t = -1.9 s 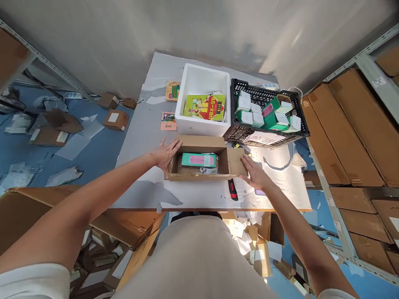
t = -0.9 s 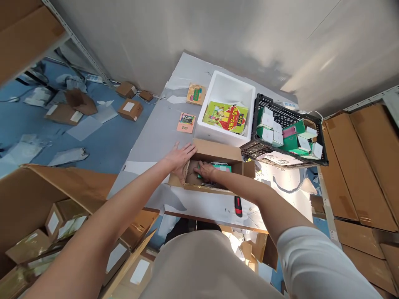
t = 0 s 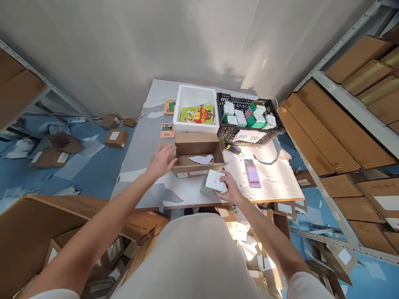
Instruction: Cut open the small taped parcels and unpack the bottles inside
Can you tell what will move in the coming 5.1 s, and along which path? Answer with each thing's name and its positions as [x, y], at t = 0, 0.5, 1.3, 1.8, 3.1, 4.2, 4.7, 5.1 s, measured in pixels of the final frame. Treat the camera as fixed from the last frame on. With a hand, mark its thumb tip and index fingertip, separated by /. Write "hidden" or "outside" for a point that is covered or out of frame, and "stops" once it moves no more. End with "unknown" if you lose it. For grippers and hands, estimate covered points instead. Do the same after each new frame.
open brown cardboard box: [198, 156] [187, 152] stops
green and white product box: [213, 184] [202, 186] [201, 186] [204, 186] [202, 187] [201, 188] [202, 184] [201, 184]
light blue bottle: hidden hidden hidden hidden [202, 187] [201, 186] [206, 163] [208, 153]
left hand: [176, 163]/[177, 150] [201, 198]/[200, 178] [202, 197]/[201, 179] [203, 197]/[201, 178] [203, 196]/[203, 178] [204, 196]/[203, 179] [202, 195]/[196, 170] [207, 184]/[189, 161]
right hand: [216, 192]/[220, 183] [204, 197]/[204, 186] [206, 195]/[202, 185] [211, 193]/[208, 189] [204, 191]/[207, 181] [210, 194]/[203, 179] [218, 160]/[210, 141] [217, 134]/[213, 123]

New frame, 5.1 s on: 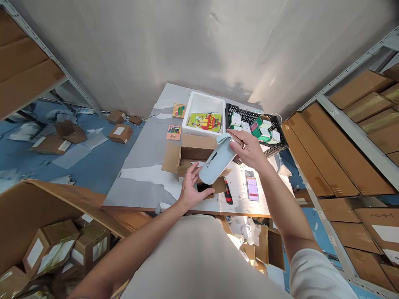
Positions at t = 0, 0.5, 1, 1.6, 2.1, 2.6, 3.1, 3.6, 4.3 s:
light blue bottle: [217, 160] [220, 164] [220, 165] [220, 164] [218, 169] [219, 178] [211, 182] [203, 189] [203, 190]
left hand: [211, 190]/[196, 166] [198, 176]/[204, 175] [201, 183]/[204, 177] [204, 187]/[202, 174] [195, 183]/[210, 185] [207, 208]/[199, 180] [209, 199]/[203, 181] [202, 197]/[202, 182] [207, 204]/[198, 177]
right hand: [229, 144]/[225, 132] [240, 143]/[229, 135] [241, 150]/[234, 141] [248, 151]/[240, 144] [236, 153]/[236, 148] [234, 173]/[238, 166] [219, 186]/[222, 179] [202, 193]/[206, 189] [210, 200]/[208, 192]

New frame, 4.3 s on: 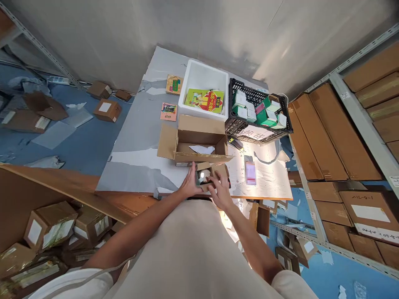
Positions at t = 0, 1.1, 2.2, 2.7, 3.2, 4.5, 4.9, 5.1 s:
open brown cardboard box: [199, 142] [199, 142] [201, 144] [199, 142] [199, 142] [199, 142] [197, 147] [199, 157]
green and white product box: [204, 177] [201, 176] [204, 176] [225, 171] [285, 77] [248, 93] stops
left hand: [207, 191]/[198, 163] [204, 185]/[201, 167] [185, 168]/[189, 154] [185, 159]/[185, 147] [187, 157]/[191, 143] [178, 169]/[168, 153] unknown
right hand: [211, 187]/[209, 179] [203, 184]/[198, 173] [206, 185]/[207, 174] [238, 171]/[239, 160] [285, 76]/[298, 71] [230, 160]/[232, 147] [214, 168]/[214, 159] unknown

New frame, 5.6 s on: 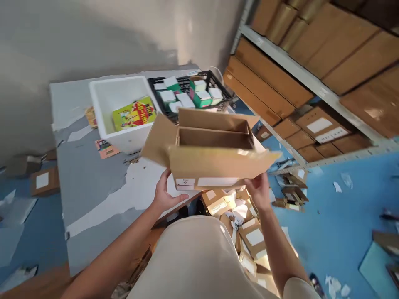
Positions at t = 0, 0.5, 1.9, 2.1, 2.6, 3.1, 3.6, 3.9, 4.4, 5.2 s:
open brown cardboard box: [212, 151] [274, 199] [287, 239] [289, 240] hidden hidden hidden hidden hidden hidden
left hand: [188, 195]/[174, 166] [259, 190]/[254, 179] [255, 211]/[255, 205] [264, 215]/[261, 206] [211, 189]/[206, 183] outside outside outside outside outside
right hand: [245, 178]/[252, 168] [275, 222]/[303, 213] [307, 268]/[299, 270] [300, 264]/[295, 258] [252, 218]/[250, 213] [141, 200]/[136, 195] outside outside unknown

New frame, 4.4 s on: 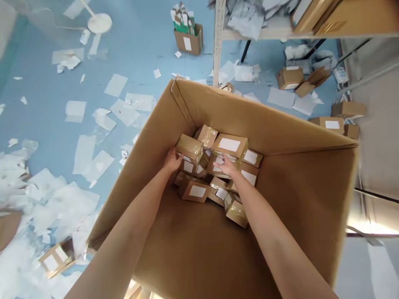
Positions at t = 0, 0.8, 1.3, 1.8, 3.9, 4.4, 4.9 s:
small taped parcel with white label: [190, 148] [201, 151] [198, 159] [202, 169] outside stops
small taped parcel with white label: [229, 146] [229, 146] [229, 146] [229, 146] [229, 146] [229, 146] [233, 163]
left hand: [182, 156]/[175, 149] [193, 159]/[191, 149] unknown

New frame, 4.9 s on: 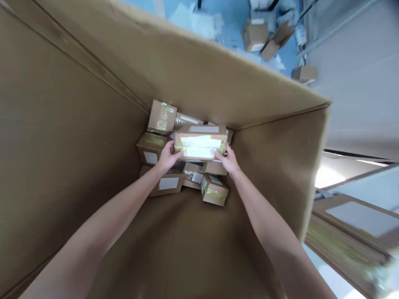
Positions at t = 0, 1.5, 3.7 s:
small taped parcel with white label: [200, 144] [381, 287] [372, 292]
small taped parcel with white label: [214, 190] [214, 190] [194, 193]
left hand: [184, 152]/[179, 142] outside [175, 190]/[172, 187]

